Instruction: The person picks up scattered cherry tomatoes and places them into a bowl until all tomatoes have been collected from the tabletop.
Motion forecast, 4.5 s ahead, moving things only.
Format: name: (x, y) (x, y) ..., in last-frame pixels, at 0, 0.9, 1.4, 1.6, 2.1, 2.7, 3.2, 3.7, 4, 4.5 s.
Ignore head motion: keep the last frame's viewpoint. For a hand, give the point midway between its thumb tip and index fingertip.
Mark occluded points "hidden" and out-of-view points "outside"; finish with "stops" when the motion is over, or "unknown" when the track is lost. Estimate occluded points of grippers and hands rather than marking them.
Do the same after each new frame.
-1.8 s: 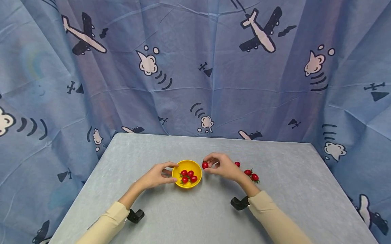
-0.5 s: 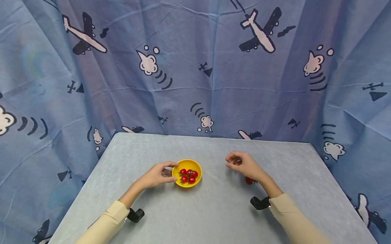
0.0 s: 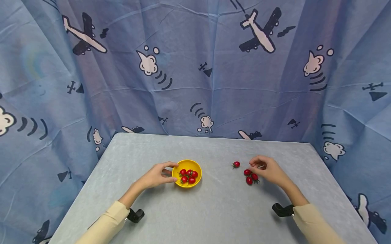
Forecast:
red cherry tomato: (255, 177) (255, 177) (255, 177) (254, 176) (256, 174) (257, 165) (247, 164) (235, 164) (226, 163) (213, 164)
right hand: (255, 166) (264, 178) (260, 178) (259, 177) (262, 175) (262, 166) (253, 165) (241, 165) (232, 165) (220, 166)

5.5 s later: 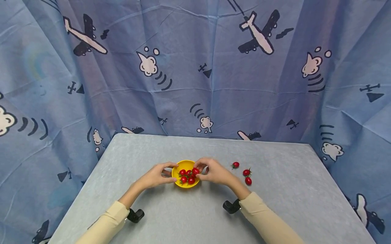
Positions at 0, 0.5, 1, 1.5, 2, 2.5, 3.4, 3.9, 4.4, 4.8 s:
red cherry tomato: (248, 181) (248, 181) (248, 181) (248, 181) (248, 181) (248, 180) (247, 173) (240, 168) (233, 165) (223, 164)
right hand: (201, 173) (215, 169) (242, 164) (256, 171) (257, 178) (252, 181) (251, 173) (245, 168) (239, 166) (229, 166)

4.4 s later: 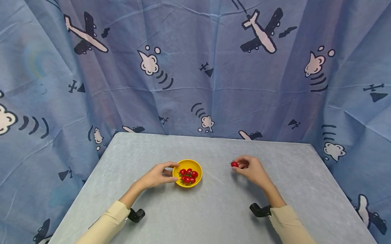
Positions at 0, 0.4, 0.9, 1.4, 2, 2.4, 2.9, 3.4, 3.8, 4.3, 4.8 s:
red cherry tomato: (235, 165) (224, 164) (211, 164) (202, 164) (196, 178) stops
right hand: (240, 166) (230, 166) (217, 165) (207, 167) (205, 170) (223, 167) (252, 168) (260, 167) (256, 167) (250, 166) (248, 167)

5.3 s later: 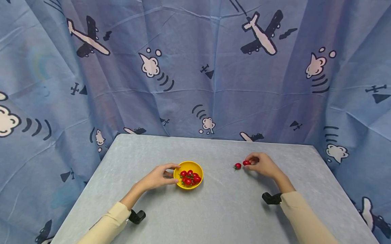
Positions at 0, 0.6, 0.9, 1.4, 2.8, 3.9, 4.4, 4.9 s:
red cherry tomato: (246, 163) (233, 156) (224, 158) (220, 165) (193, 170) stops
right hand: (252, 164) (238, 159) (230, 160) (226, 167) (208, 168) (249, 167) (245, 166) (241, 166)

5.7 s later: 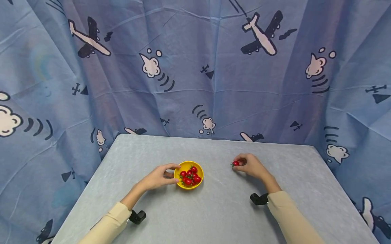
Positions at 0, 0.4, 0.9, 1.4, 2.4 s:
red cherry tomato: (236, 163) (232, 164) (225, 164) (214, 163) hidden
right hand: (240, 165) (237, 166) (229, 167) (219, 166) unknown

